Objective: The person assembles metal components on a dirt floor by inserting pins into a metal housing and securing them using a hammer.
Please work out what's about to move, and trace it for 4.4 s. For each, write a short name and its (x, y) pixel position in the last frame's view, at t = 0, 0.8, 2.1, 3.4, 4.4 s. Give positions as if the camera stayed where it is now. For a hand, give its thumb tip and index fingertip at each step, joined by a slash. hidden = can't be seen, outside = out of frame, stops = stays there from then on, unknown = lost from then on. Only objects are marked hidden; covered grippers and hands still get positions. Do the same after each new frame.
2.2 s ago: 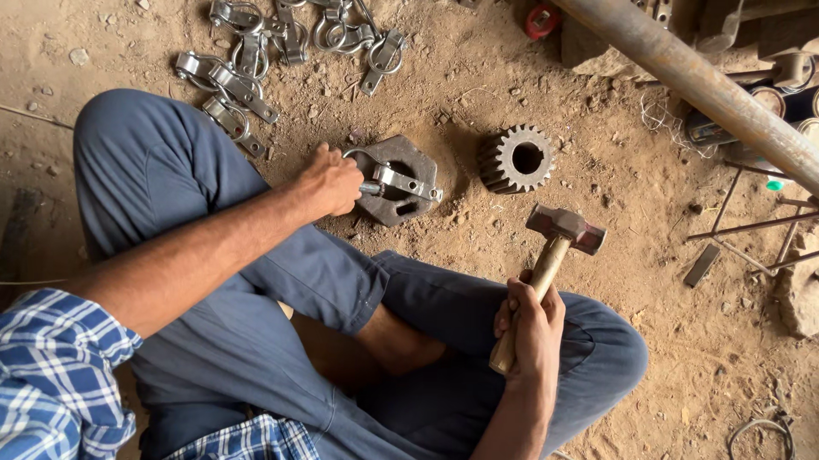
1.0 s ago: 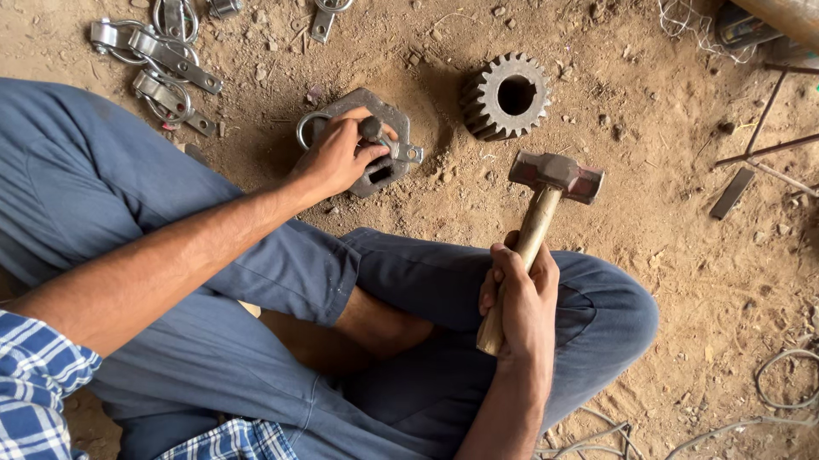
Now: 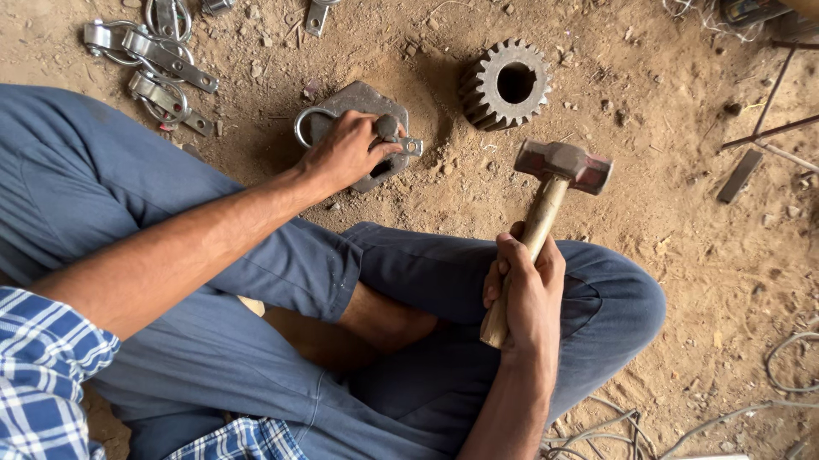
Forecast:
wooden-handled hammer: (545, 208) (549, 210) (548, 206) (642, 188) (408, 181)
steel punch: (383, 132) (392, 132) (393, 130) (421, 132) (418, 141)
left hand: (396, 150)/(387, 141) (401, 151)/(388, 133) (402, 151)/(380, 141) (406, 148)/(414, 142) (415, 152)/(427, 135)
right hand: (505, 235)/(506, 237) (521, 226)/(510, 252) (518, 230)/(502, 248) (464, 235)/(491, 216) (383, 211)/(411, 211)

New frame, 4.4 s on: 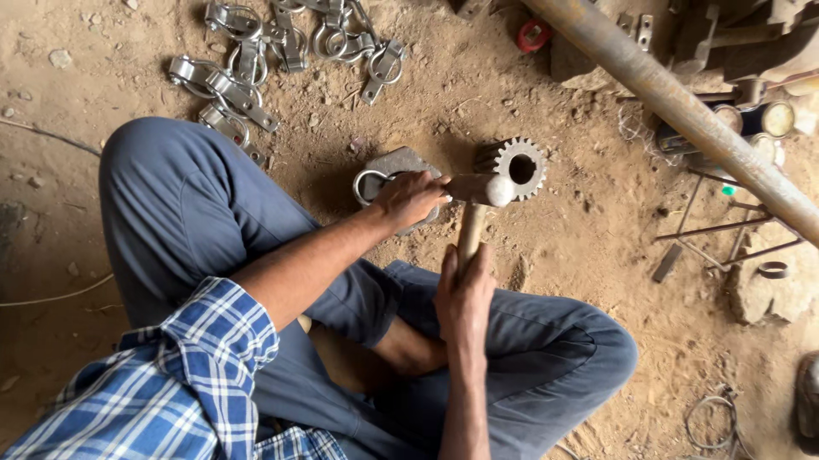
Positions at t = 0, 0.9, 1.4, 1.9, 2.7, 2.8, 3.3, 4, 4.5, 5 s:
wooden-handled hammer: (472, 225) (490, 240) (479, 228) (477, 228) (527, 254) (529, 251) (532, 253) (531, 255) (536, 253) (522, 251)
steel punch: (442, 190) (451, 193) (444, 194) (443, 196) (433, 186) (431, 185) (431, 185) (420, 168) (422, 186) (435, 193)
left hand: (438, 199)/(450, 187) (434, 208)/(446, 195) (439, 211)/(445, 190) (444, 210)/(448, 196) (441, 199)/(436, 193) (441, 200)/(432, 195) (443, 201)/(430, 191) (446, 186)/(440, 176) (439, 200)/(437, 190) (445, 206)/(435, 197)
right hand: (451, 246)/(468, 249) (475, 261)/(473, 274) (468, 251)/(477, 255) (467, 254)/(475, 260) (521, 274)/(499, 292) (524, 273)/(501, 291) (525, 273)/(502, 287) (525, 272)/(502, 291) (533, 269)/(506, 283) (508, 274)/(502, 280)

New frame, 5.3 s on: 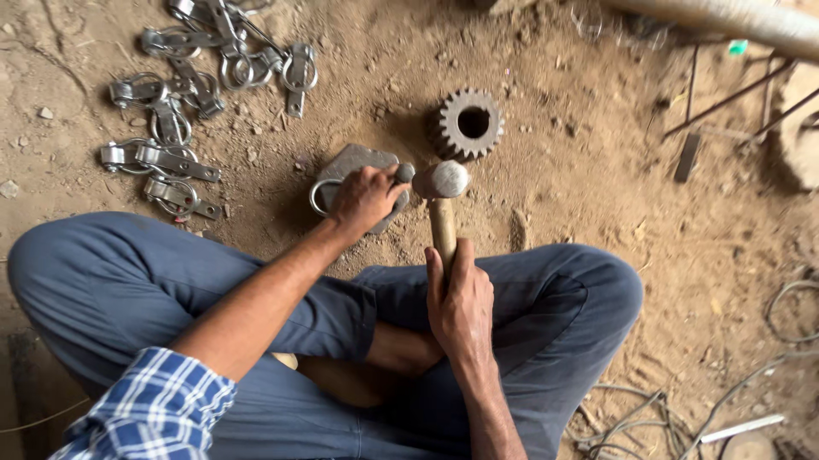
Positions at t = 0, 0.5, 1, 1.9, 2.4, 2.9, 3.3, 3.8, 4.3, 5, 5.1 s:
wooden-handled hammer: (443, 220) (429, 220) (598, 242) (415, 205) (429, 225) (488, 268) (494, 260) (500, 259) (501, 257) (492, 251) (492, 252)
steel punch: (398, 176) (413, 179) (410, 167) (419, 170) (406, 182) (336, 124) (311, 157) (309, 140) (374, 159) (414, 169) (408, 165)
metal strap clamp with ring: (352, 195) (352, 195) (352, 195) (352, 195) (352, 195) (352, 195) (374, 177) (376, 180) (382, 185) (370, 193) (370, 193)
left hand: (409, 187)/(398, 179) (416, 186)/(406, 176) (399, 182)/(399, 176) (410, 189)/(414, 177) (409, 187)/(411, 178) (350, 132)/(352, 137) (314, 186)/(304, 171) (323, 157)/(305, 152) (392, 173)/(394, 166) (415, 179)/(414, 164) (411, 180)/(411, 164)
right hand: (429, 251)/(453, 245) (425, 245)/(440, 252) (454, 264)/(456, 262) (403, 238)/(424, 248) (418, 250)/(426, 258) (477, 293)/(472, 316) (485, 286)/(475, 310) (490, 284)/(480, 309) (492, 284)/(484, 313) (483, 280)/(478, 307) (481, 281)/(478, 307)

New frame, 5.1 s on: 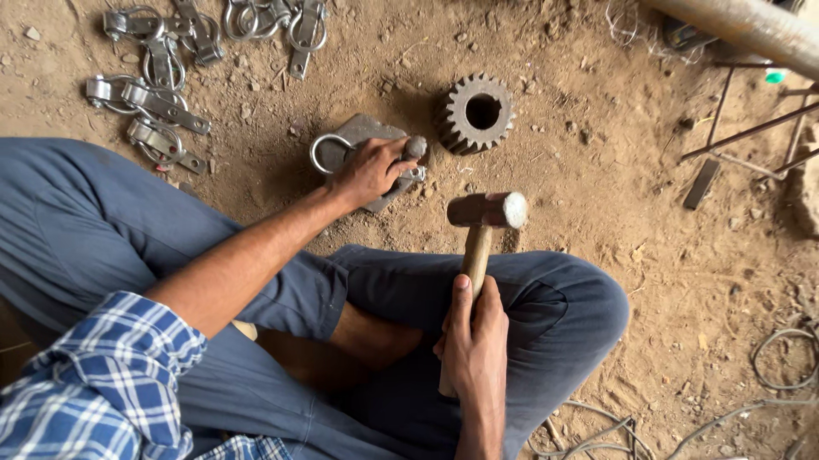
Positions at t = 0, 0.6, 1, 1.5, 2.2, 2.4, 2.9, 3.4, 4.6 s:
wooden-handled hammer: (477, 248) (571, 213) (492, 192) (444, 207) (462, 194) (540, 212) (524, 232) (427, 201) (440, 172)
steel punch: (411, 152) (420, 169) (421, 168) (416, 181) (422, 160) (423, 164) (418, 166) (405, 167) hidden
left hand: (412, 167)/(414, 152) (418, 183)/(420, 160) (422, 177)/(425, 159) (418, 185)/(424, 167) (419, 176)/(421, 154) (425, 172)/(426, 152) (424, 174)/(425, 151) (422, 175)/(419, 145) (429, 169)/(432, 160)
right hand: (461, 275)/(455, 302) (489, 246)/(487, 240) (464, 235)/(459, 250) (425, 233)/(427, 250) (435, 230)/(438, 239) (486, 270)/(474, 255) (472, 258)/(482, 262) (411, 230)/(437, 231) (420, 207)/(443, 200)

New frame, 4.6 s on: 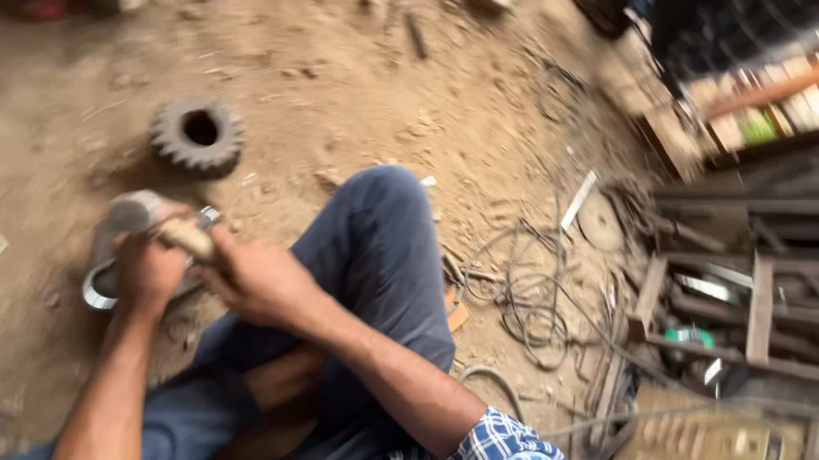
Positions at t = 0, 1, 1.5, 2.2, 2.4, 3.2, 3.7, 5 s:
wooden-handled hammer: (183, 235) (193, 251) (199, 262) (190, 254) stops
left hand: (195, 229)/(188, 221) (181, 251)/(182, 234) (84, 329)/(85, 309) outside/(84, 421) (120, 443)/(93, 408) (149, 406)/(91, 404) (184, 401)/(115, 375) unknown
right hand: (200, 278)/(216, 250) (203, 290)/(222, 261) (206, 299)/(222, 271) (198, 288)/(219, 262) (195, 291)/(216, 264) (198, 290)/(216, 255) (199, 291)/(216, 264) (199, 283)/(224, 263)

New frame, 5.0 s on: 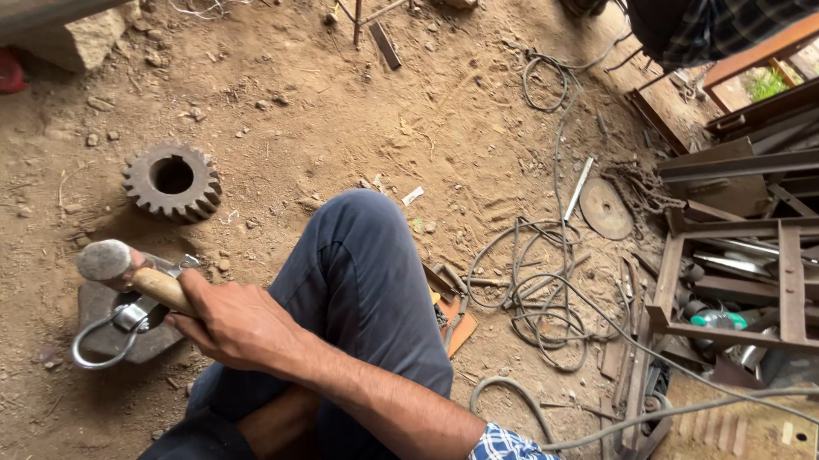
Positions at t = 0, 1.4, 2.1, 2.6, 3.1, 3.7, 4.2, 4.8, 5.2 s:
wooden-handled hammer: (156, 286) (170, 275) (178, 264) (159, 272) (106, 284) (146, 294) (106, 312) (230, 252) (232, 251)
steel punch: hidden (60, 290) (89, 288) (119, 274) (121, 279) (127, 279) (155, 277) (76, 266) (102, 272)
right hand: (168, 321)/(193, 298) (163, 303)/(188, 300) (168, 283)/(191, 292) (157, 303)/(190, 296) (117, 320)/(145, 295) (153, 315)/(181, 305) (96, 328)/(130, 304) (214, 276)/(238, 276) (215, 273)/(238, 281)

